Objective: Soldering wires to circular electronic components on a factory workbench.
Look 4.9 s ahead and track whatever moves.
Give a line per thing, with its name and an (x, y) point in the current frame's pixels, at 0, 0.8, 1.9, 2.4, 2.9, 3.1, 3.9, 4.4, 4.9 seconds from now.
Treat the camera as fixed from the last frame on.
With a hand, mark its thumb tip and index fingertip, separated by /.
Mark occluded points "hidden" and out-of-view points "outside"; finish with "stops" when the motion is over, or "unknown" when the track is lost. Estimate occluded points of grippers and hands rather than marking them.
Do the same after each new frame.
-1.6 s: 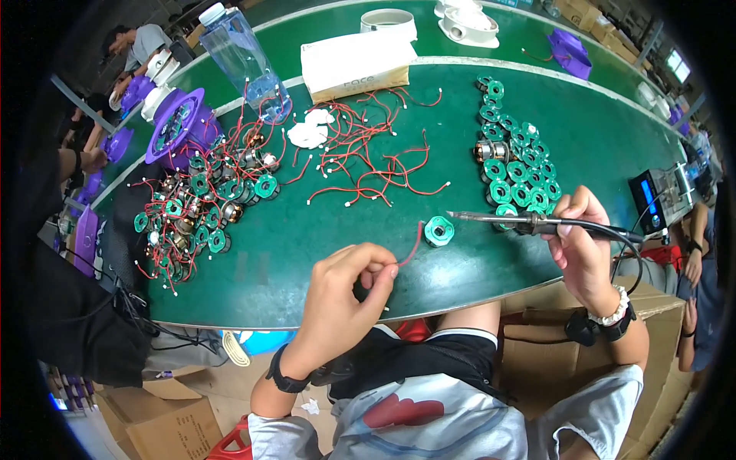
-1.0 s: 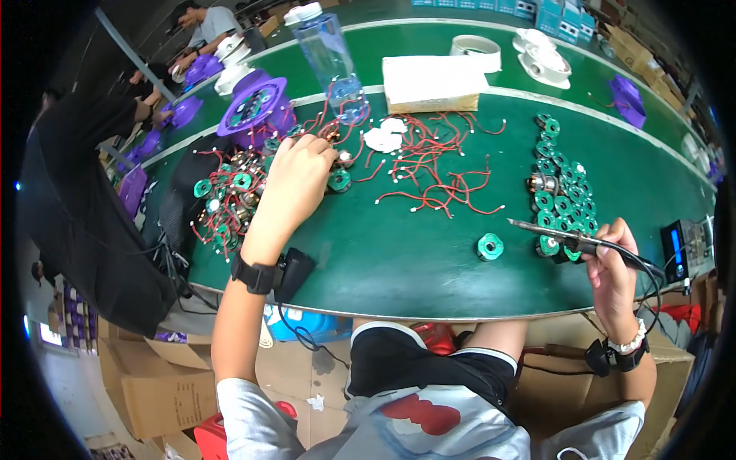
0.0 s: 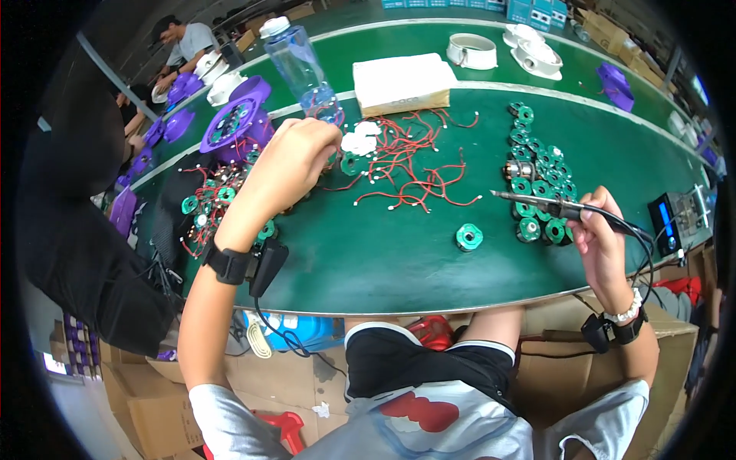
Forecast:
soldering iron: (563, 208) (586, 191) (544, 235) (543, 236) (542, 236) (542, 235) (567, 209) (564, 209) (568, 199)
round green component: (352, 163) (488, 223) hidden (476, 225) stops
red wire with white plug: (338, 154) (466, 226) hidden (446, 237) (446, 238) (445, 238) hidden hidden hidden
red wire with white plug: hidden (328, 217) (328, 217) (328, 217) (328, 217) (328, 217) (347, 224) (359, 228) (403, 211)
left hand: (331, 152)/(331, 149) (464, 224)/(461, 222) unknown
right hand: (586, 207)/(594, 210) (609, 194)/(613, 205) (559, 232)/(570, 232) (558, 232)/(569, 231) unknown

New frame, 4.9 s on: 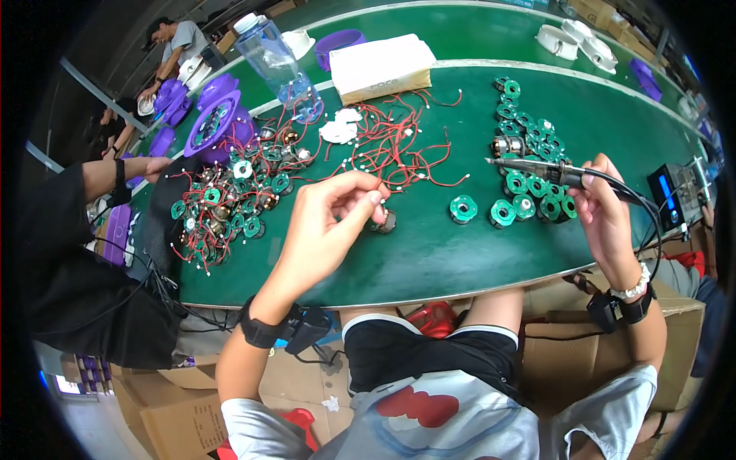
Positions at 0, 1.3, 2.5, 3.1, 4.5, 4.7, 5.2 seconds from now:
soldering iron: (561, 174) (548, 193) (538, 226) (540, 227) (559, 190) (560, 190) (565, 177)
round green component: (383, 221) (431, 188) (465, 221) (465, 221) (464, 235) stops
red wire with white plug: (381, 198) (413, 192) (432, 222) (431, 224) hidden hidden hidden
left hand: (376, 196)/(379, 195) (406, 193)/(408, 196) (425, 225)/(423, 226) (424, 230)/(422, 231) (264, 199)/(276, 191) (275, 190)/(266, 198) (262, 90)/(285, 78)
right hand: (588, 173)/(595, 179) (573, 189)/(582, 193) (556, 220)/(567, 214) (557, 221)/(570, 215) (585, 184)/(592, 191) (577, 183)/(588, 192) (588, 174)/(596, 184)

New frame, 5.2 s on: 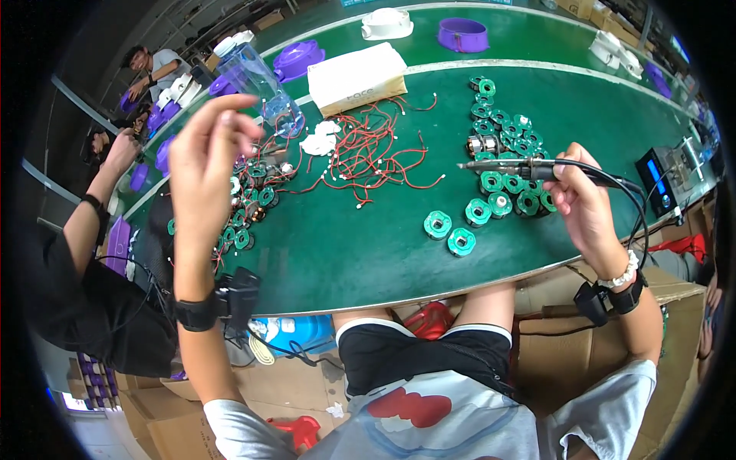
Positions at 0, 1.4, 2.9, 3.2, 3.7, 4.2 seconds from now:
soldering iron: (538, 169) hidden (518, 171) (515, 173) (522, 169) (520, 170)
red wire with white plug: (262, 144) (399, 196) hidden hidden hidden hidden
left hand: (234, 114)/(254, 101) (374, 198)/(373, 195) (247, 212)/(238, 201) (247, 207)/(228, 197) (234, 176)/(226, 172) (191, 132)/(196, 126)

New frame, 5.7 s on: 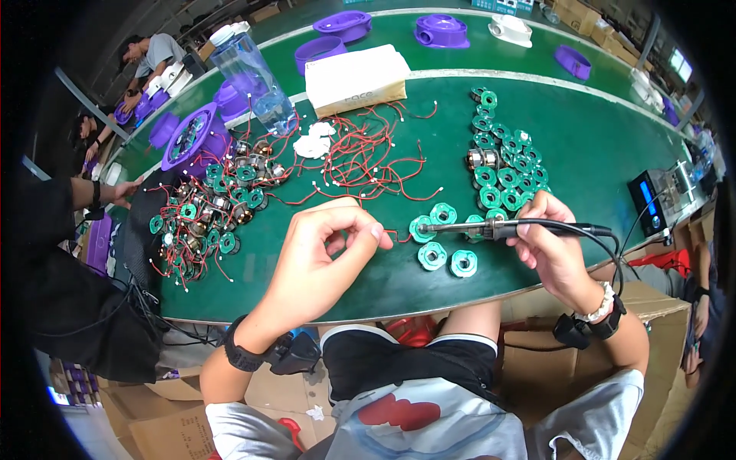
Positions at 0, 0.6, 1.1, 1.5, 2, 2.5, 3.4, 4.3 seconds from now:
soldering iron: (504, 230) (501, 237) (505, 232) (508, 228) (524, 211) (524, 202) (543, 181) (529, 218)
round green component: hidden hidden hidden hidden hidden hidden (326, 194) (439, 237)
red wire with white plug: hidden hidden hidden hidden hidden hidden (299, 164) (392, 254)
left hand: (370, 229)/(374, 244) (391, 241)/(397, 256) unknown

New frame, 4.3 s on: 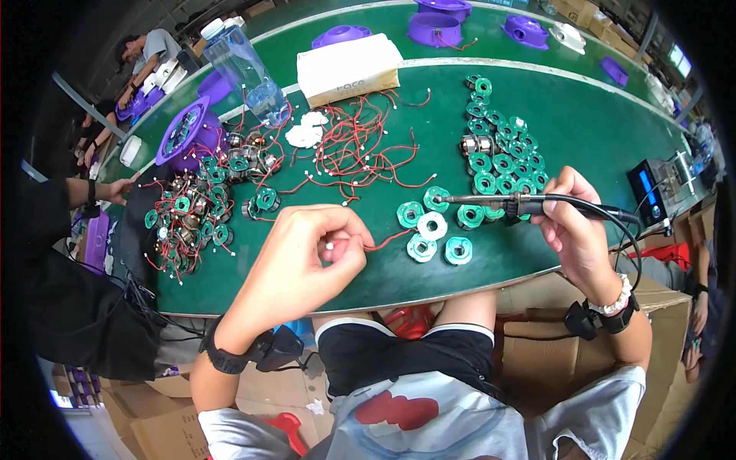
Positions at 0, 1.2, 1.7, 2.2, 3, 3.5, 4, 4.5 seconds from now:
soldering iron: (526, 205) (522, 232) (514, 236) (511, 239) (562, 195) (549, 197) (566, 185) (534, 228)
round green component: hidden hidden hidden hidden hidden (247, 215) (416, 204) (443, 208)
red wire with white plug: (382, 244) (418, 232) (418, 231) (411, 234) hidden hidden hidden hidden
red wire with white plug: (292, 228) (292, 228) (292, 228) (292, 228) (292, 228) (233, 232) (400, 193) (422, 211)
left hand: (356, 240)/(361, 241) (408, 235)/(421, 240) (402, 235)/(416, 239) (395, 238)/(406, 242) (283, 183)/(291, 159) (236, 225)/(238, 226) (390, 181)/(393, 173) (413, 209)/(400, 219)
right hand: (549, 196)/(562, 200) (543, 228)/(553, 230) (533, 231)/(545, 233) (530, 237)/(542, 235) (583, 197)/(588, 208) (573, 196)/(580, 206) (588, 188)/(593, 201) (555, 224)/(567, 225)

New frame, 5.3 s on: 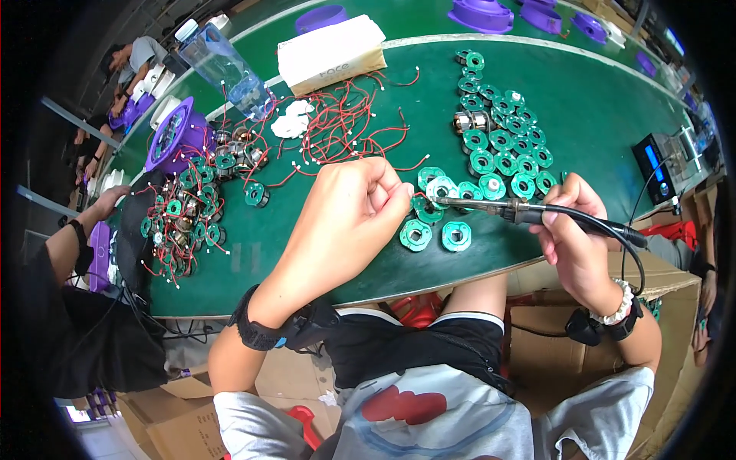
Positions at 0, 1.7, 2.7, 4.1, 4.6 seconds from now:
soldering iron: (526, 212) (525, 214) (563, 168) (560, 166) (553, 174)
round green component: (255, 194) (255, 194) (255, 194) (331, 160) (419, 176)
red wire with white plug: (287, 178) (287, 178) (287, 178) (320, 169) (397, 170)
left hand: (406, 188)/(388, 206) (402, 189)/(383, 207) (247, 198)/(254, 178) (316, 174)/(311, 172) (387, 198)/(384, 183)
right hand: (547, 209)/(562, 209) (547, 211)/(562, 207) (593, 173)/(598, 181) (584, 166)/(593, 177) (575, 173)/(584, 181)

